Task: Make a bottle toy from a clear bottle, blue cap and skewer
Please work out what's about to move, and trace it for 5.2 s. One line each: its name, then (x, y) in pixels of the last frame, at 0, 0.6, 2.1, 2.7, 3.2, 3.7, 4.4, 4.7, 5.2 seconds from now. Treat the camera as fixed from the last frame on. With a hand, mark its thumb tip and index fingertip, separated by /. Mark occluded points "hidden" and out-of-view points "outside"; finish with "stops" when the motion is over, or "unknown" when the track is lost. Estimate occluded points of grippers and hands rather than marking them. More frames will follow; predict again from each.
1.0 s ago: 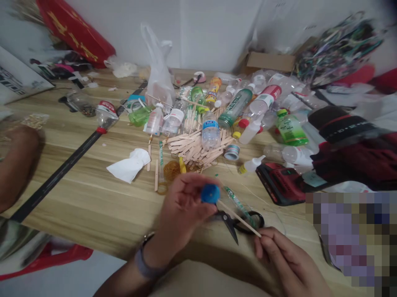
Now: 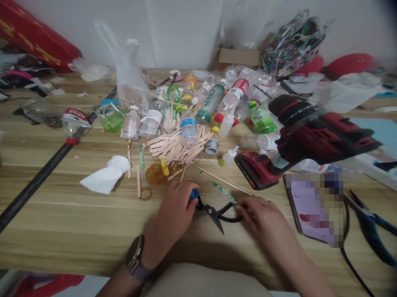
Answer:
blue bottle cap: (194, 195) hidden (191, 181) hidden hidden hidden hidden hidden hidden
black scissors: (212, 213) (212, 213) (219, 202) (243, 204) (242, 201) (240, 220) (236, 223) (239, 218) (233, 211)
clear bottle with blue label: (189, 130) (189, 130) hidden (182, 176) (193, 208) (193, 210) (196, 214) (200, 218) (201, 217)
green and clear plastic wrapper: (230, 197) (246, 192) stops
left hand: (192, 198)/(200, 192) (205, 192)/(209, 194) unknown
right hand: (241, 203)/(240, 208) (232, 212)/(219, 205) (211, 218)/(216, 224) (233, 207)/(222, 207) (236, 204)/(231, 200) (248, 210)/(230, 202) (248, 218)/(234, 220) (248, 217)/(240, 225) (243, 205)/(235, 212)

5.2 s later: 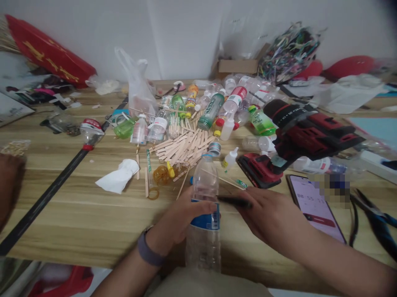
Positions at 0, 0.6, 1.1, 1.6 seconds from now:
black scissors: (231, 200) (228, 194) (226, 214) (219, 217)
clear bottle with blue label: (205, 213) (206, 209) (175, 204) (188, 206)
left hand: (220, 205)/(215, 193) (221, 211)/(210, 182) (171, 200)/(192, 186) (186, 212)/(205, 188)
right hand: (242, 198)/(235, 206) (229, 199)/(229, 209) (226, 214)/(234, 224) (247, 207)/(244, 209)

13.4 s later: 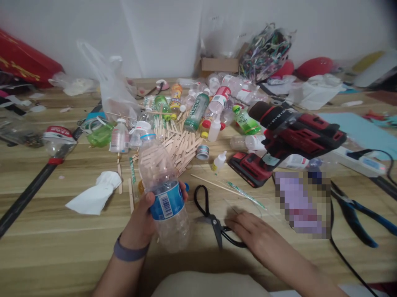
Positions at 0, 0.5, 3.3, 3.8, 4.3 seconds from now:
black scissors: (216, 224) (239, 206) hidden hidden (222, 241)
clear bottle with blue label: (164, 195) (170, 216) (169, 196) (169, 196) (176, 207)
left hand: (153, 191)/(174, 176) (145, 218)/(180, 187) (183, 223)/(178, 181) (181, 226)/(182, 182) (179, 232)/(187, 185)
right hand: (242, 231)/(223, 226) (268, 235)/(257, 237) unknown

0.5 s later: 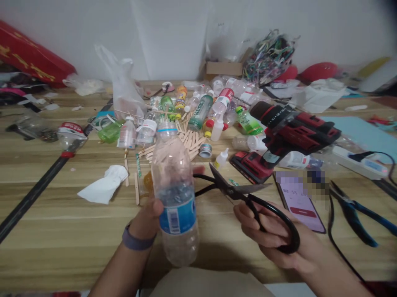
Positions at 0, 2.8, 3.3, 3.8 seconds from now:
black scissors: (239, 194) hidden hidden (222, 221)
clear bottle with blue label: (176, 200) (175, 184) (175, 184) (181, 193)
left hand: (155, 199)/(185, 178) (188, 205)/(183, 173) (186, 208)/(186, 174) (184, 211)/(191, 177)

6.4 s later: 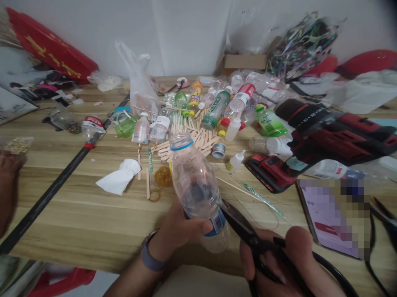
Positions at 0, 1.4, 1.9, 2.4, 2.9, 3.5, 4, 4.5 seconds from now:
black scissors: (253, 239) (252, 241) (252, 236) (257, 240) (256, 243) (260, 244) (263, 246) (262, 247)
clear bottle with blue label: (199, 196) (208, 208) (207, 208) (209, 212) (209, 210) (211, 213) (213, 215) (215, 217)
left hand: (208, 228)/(204, 180) (207, 216)/(224, 188) (209, 219)/(218, 183) (208, 216)/(222, 194) (211, 225)/(219, 187) (210, 225)/(230, 194) (212, 227)/(230, 200) (219, 238)/(233, 193)
right hand: (272, 223)/(222, 261) (291, 259)/(234, 260) (326, 265)/(237, 266) (312, 254)/(245, 266) (310, 239)/(252, 280) (309, 256)/(253, 274) (332, 261)/(252, 275) (324, 277)/(252, 276)

